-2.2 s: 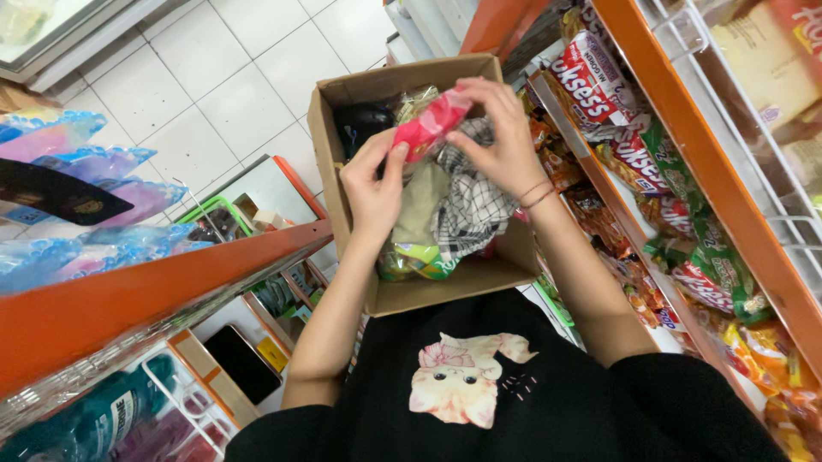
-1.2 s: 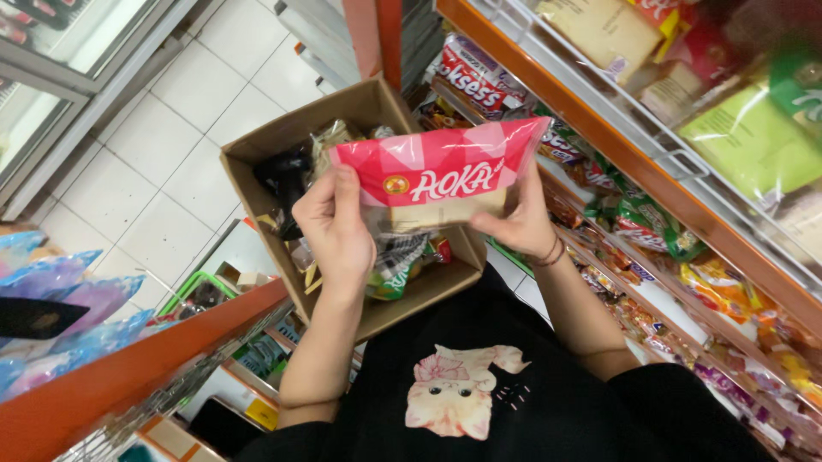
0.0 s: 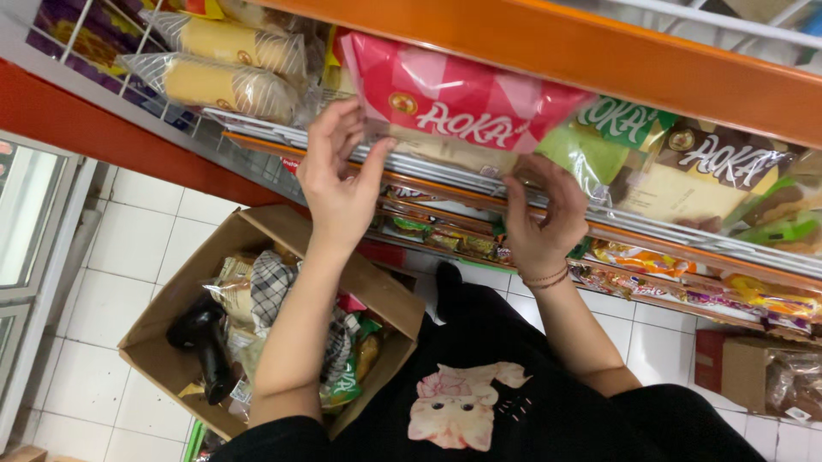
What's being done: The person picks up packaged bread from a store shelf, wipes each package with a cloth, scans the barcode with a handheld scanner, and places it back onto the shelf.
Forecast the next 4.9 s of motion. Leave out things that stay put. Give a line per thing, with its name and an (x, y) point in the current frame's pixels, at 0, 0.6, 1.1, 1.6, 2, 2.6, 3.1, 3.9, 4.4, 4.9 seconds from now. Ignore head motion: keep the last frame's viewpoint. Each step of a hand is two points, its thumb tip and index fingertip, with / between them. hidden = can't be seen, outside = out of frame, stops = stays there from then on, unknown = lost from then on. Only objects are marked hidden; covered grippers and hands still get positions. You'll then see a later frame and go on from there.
pink Aoka bread package: (456, 113) (444, 106) (454, 71) stops
pink Aoka bread package: (349, 303) (349, 303) (349, 303) (349, 303) (292, 292) (278, 290) (248, 329) (405, 286) (486, 297) (544, 287)
checkered cloth: (280, 293) (280, 293) (280, 293) (289, 305) (205, 339) (183, 307) (244, 318) stops
left hand: (386, 138)/(357, 104) (392, 144)/(392, 126) (374, 208)/(365, 178) (314, 343)/(276, 307) (227, 369)/(215, 367) (231, 340)/(205, 325) (246, 330)/(232, 319) (327, 323)/(306, 301) (414, 283)/(412, 270) (471, 271)/(477, 259)
right hand: (510, 176)/(549, 159) (501, 178)/(503, 161) (473, 193)/(481, 182) (337, 267)/(325, 257) (299, 284)/(272, 269) (275, 268)/(273, 267) (251, 333)/(245, 327) (447, 279)/(449, 262) (580, 270)/(545, 250) (602, 294)/(579, 250)

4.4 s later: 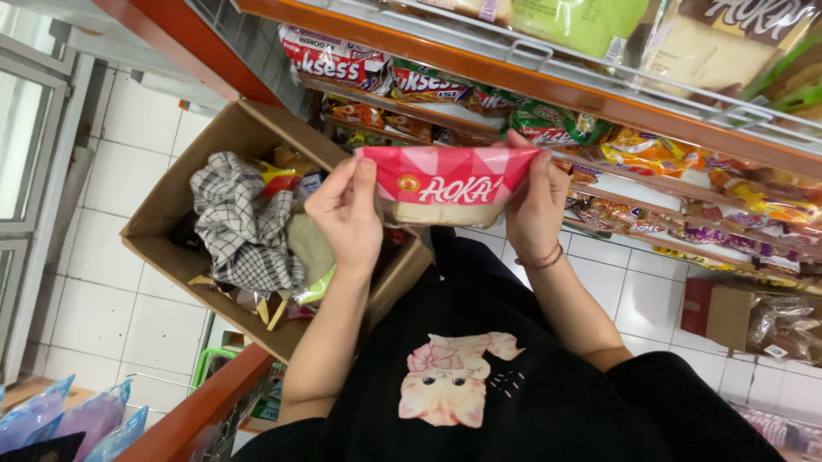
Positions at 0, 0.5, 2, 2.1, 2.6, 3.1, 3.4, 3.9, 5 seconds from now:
pink Aoka bread package: (447, 186) (500, 164) outside outside outside (717, 4) (708, 8) outside hidden
checkered cloth: (244, 225) (244, 225) (244, 225) (244, 225) (244, 225) (244, 225) (244, 225) (244, 225) (154, 235)
left hand: (369, 165)/(369, 155) (418, 137)/(426, 127) (632, 33)/outside (628, 31)/outside (637, 29)/outside (622, 30)/outside (614, 39)/outside (521, 78)/(521, 56) (158, 282)/(126, 257)
right hand: (542, 155)/(509, 140) (561, 174)/(543, 137) (709, 73)/(775, 33) (713, 69)/(785, 23) (714, 69)/(775, 30) (710, 73)/(767, 30) (695, 81)/(742, 53) (596, 111)/(624, 92) (234, 238)/(209, 212)

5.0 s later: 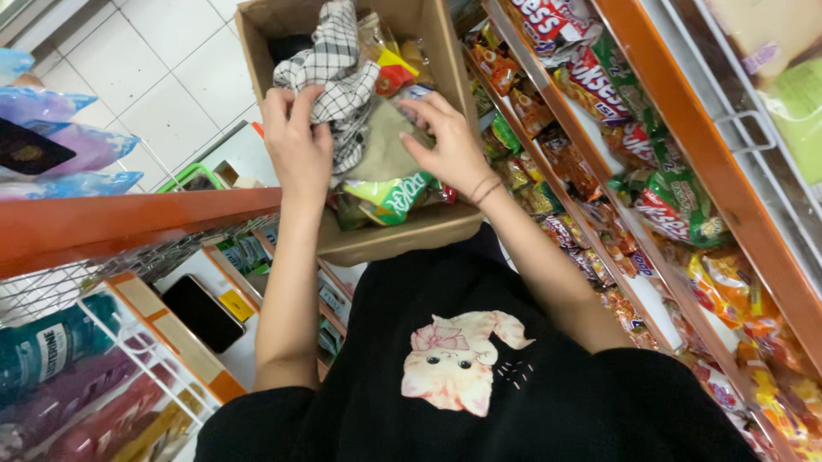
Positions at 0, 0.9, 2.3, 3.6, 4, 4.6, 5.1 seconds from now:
green Aoka bread package: (392, 193) (409, 204) (463, 98) (469, 110) (420, 122) (462, 96) (518, 116)
checkered cloth: (329, 83) (305, 31) stops
olive green cloth: (385, 144) (405, 168) (430, 165) (343, 128) (369, 80) (382, 164) (406, 137)
left hand: (316, 129)/(315, 91) (380, 195)/(401, 131) (439, 228)/(469, 190) (365, 171)/(356, 118) (422, 151)/(400, 71) (406, 227)/(432, 196) (429, 197)/(439, 160)
right hand: (403, 140)/(402, 103) (409, 136)/(414, 134) (523, 90)/(494, 40) (534, 123)/(508, 96) (436, 167)/(424, 136) (542, 114)/(511, 63) (598, 130)/(570, 94)

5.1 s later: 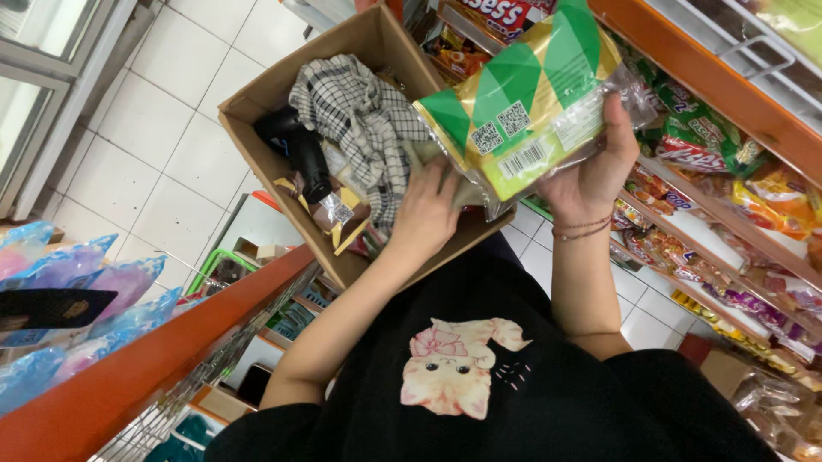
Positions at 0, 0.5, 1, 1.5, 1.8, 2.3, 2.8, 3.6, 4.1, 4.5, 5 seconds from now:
green Aoka bread package: (529, 109) (525, 119) (527, 113) (484, 101) (486, 156) (517, 114) (519, 93) (494, 119) (485, 149) (506, 122) (563, 103)
checkered cloth: (360, 126) (373, 127) (390, 115) (503, 150) (461, 93) (453, 118) (397, 152) (476, 205) (440, 170) (480, 179) (412, 161)
olive green cloth: (430, 167) (466, 214) stops
left hand: (456, 207)/(455, 170) (429, 155)/(409, 91) (392, 144)/(361, 87) (509, 190)/(533, 174) (470, 151)/(457, 103) (462, 168)/(452, 129) (428, 182)/(389, 151) (462, 233)/(485, 230) (442, 188)/(444, 169) (475, 213)/(495, 197) (429, 199)/(427, 152)
right hand: (618, 100)/(577, 73) (602, 112)/(571, 99) (568, 125)/(559, 95) (536, 133)/(493, 120) (523, 139)/(485, 124) (572, 105)/(505, 88) (612, 91)/(550, 63) (551, 89)/(485, 81) (491, 160)/(461, 138) (528, 112)/(481, 99) (663, 68)/(605, 45)

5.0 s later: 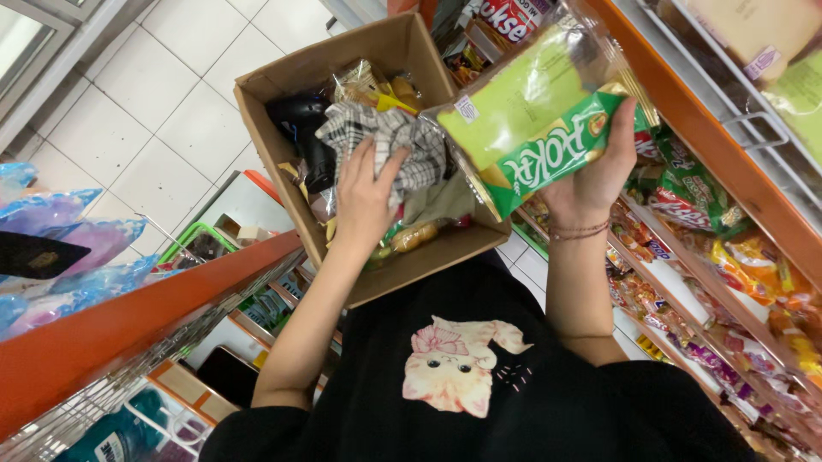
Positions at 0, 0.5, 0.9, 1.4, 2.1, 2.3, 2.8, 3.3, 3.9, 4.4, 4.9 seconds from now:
green Aoka bread package: (539, 118) (478, 145) (431, 128) (419, 116) (434, 97) (436, 93) (441, 89) (455, 93) (485, 114) (570, 149) (665, 228)
checkered cloth: (385, 148) (414, 160) stops
black handheld barcode scanner: (306, 132) (306, 132) (306, 132) (286, 137) (351, 172) (406, 193) (400, 197) (343, 134) (352, 145) stops
left hand: (403, 195)/(406, 146) (426, 178)/(397, 171) (356, 156)/(349, 155) (320, 156)/(285, 160) (369, 216)/(352, 191) (414, 231)/(393, 202) (406, 233)/(385, 202) (360, 174)/(315, 140) (431, 194)/(395, 124) (513, 186)/(520, 135) (619, 212)/(620, 219)
right hand: (633, 99)/(584, 69) (577, 113)/(501, 96) (464, 169)/(455, 104) (435, 148)/(430, 119) (452, 125)/(447, 94) (452, 121)/(446, 90) (457, 116)/(453, 91) (457, 126)/(464, 101) (485, 164)/(499, 138) (571, 223)/(597, 160) (684, 262)/(718, 237)

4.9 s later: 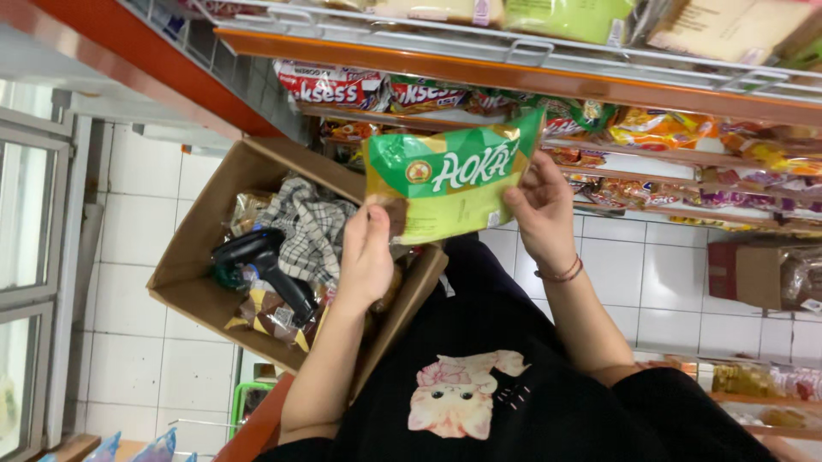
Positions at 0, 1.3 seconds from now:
green Aoka bread package: (452, 180) (557, 19)
left hand: (378, 206)/(407, 200) (487, 55)/outside
right hand: (504, 189)/(514, 150) (589, 80)/(655, 16)

